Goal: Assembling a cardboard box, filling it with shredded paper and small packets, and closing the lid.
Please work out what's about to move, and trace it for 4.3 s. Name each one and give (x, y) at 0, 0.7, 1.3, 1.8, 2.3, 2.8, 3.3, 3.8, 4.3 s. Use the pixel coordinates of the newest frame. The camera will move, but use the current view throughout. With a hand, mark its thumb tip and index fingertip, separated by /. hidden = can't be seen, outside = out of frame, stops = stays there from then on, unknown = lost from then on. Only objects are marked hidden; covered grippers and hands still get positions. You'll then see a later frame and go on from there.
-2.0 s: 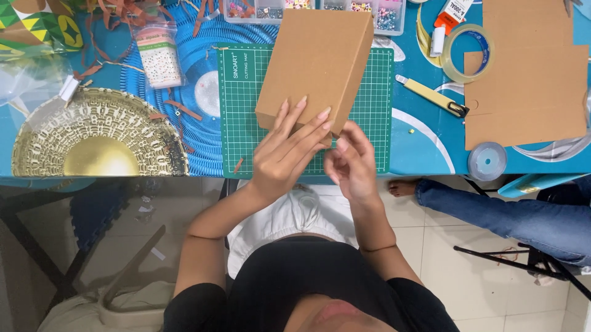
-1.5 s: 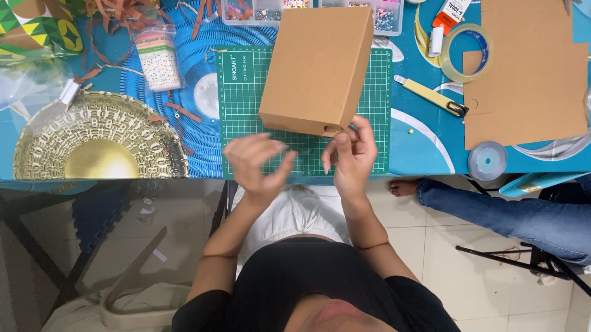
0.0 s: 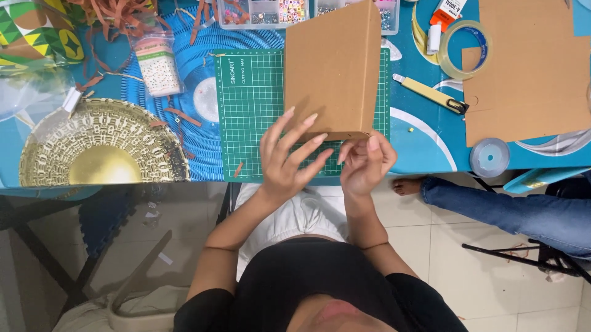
brown cardboard box: (332, 71) (316, 97) (305, 103) (305, 110) (309, 115) (307, 112) (308, 107) (286, 101) (284, 106)
left hand: (333, 149)/(321, 133) (271, 133)/(280, 124) (253, 116)/(283, 106) (278, 159)/(290, 134) (263, 117)/(249, 79) (260, 118)/(248, 84) (253, 100)/(241, 67) (315, 158)/(323, 143) (318, 172)/(326, 149)
right hand: (373, 141)/(361, 130) (382, 116)/(402, 98) (363, 112)/(346, 103) (358, 143)/(341, 126) (379, 103)/(359, 62) (362, 147)/(364, 139) (362, 142)/(356, 146) (323, 157)/(325, 161) (318, 147)/(319, 157)

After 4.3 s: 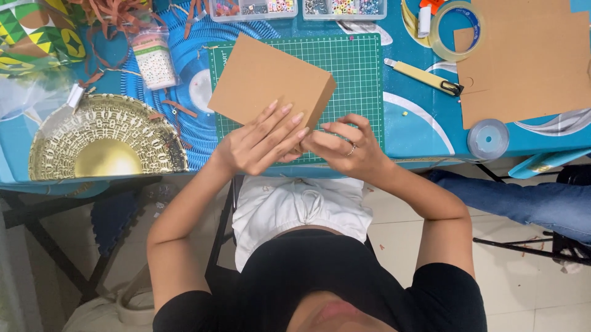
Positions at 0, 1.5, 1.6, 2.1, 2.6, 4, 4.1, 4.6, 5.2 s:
brown cardboard box: (272, 90) (265, 91) (267, 91) (265, 94) (262, 100) (249, 106) (248, 106) (255, 108) (272, 116)
left hand: (306, 153)/(312, 130) (308, 153)/(316, 115) (310, 154)/(317, 116) (314, 148)/(313, 110) (302, 163)/(288, 150) (275, 162)/(268, 159) (277, 163)/(269, 160) (274, 184)/(272, 167) (233, 135)/(237, 123)
right hand: (308, 132)/(310, 141) (306, 132)/(307, 131) (303, 132)/(305, 132) (306, 128)/(308, 132) (308, 148)/(307, 145) (281, 159)/(282, 162) (281, 160)/(282, 163) (283, 160)/(286, 144) (316, 140)/(304, 147)

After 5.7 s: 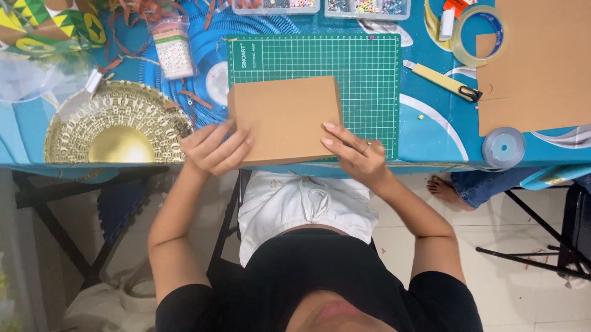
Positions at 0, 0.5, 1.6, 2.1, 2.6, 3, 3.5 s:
brown cardboard box: (285, 120) (288, 109) (288, 108) (291, 104) (288, 98) (292, 96) (280, 97)
left hand: (244, 165)/(254, 141) (247, 136)/(256, 132) (261, 151)/(260, 128) (262, 171)/(257, 131) (302, 141)/(302, 112) (296, 138)/(301, 114) (323, 139)/(315, 106)
right hand: (333, 144)/(318, 144) (334, 133)/(321, 135) (321, 137)/(320, 131) (337, 169)/(330, 118) (323, 133)/(314, 119) (326, 129)/(329, 116) (330, 136)/(323, 120)

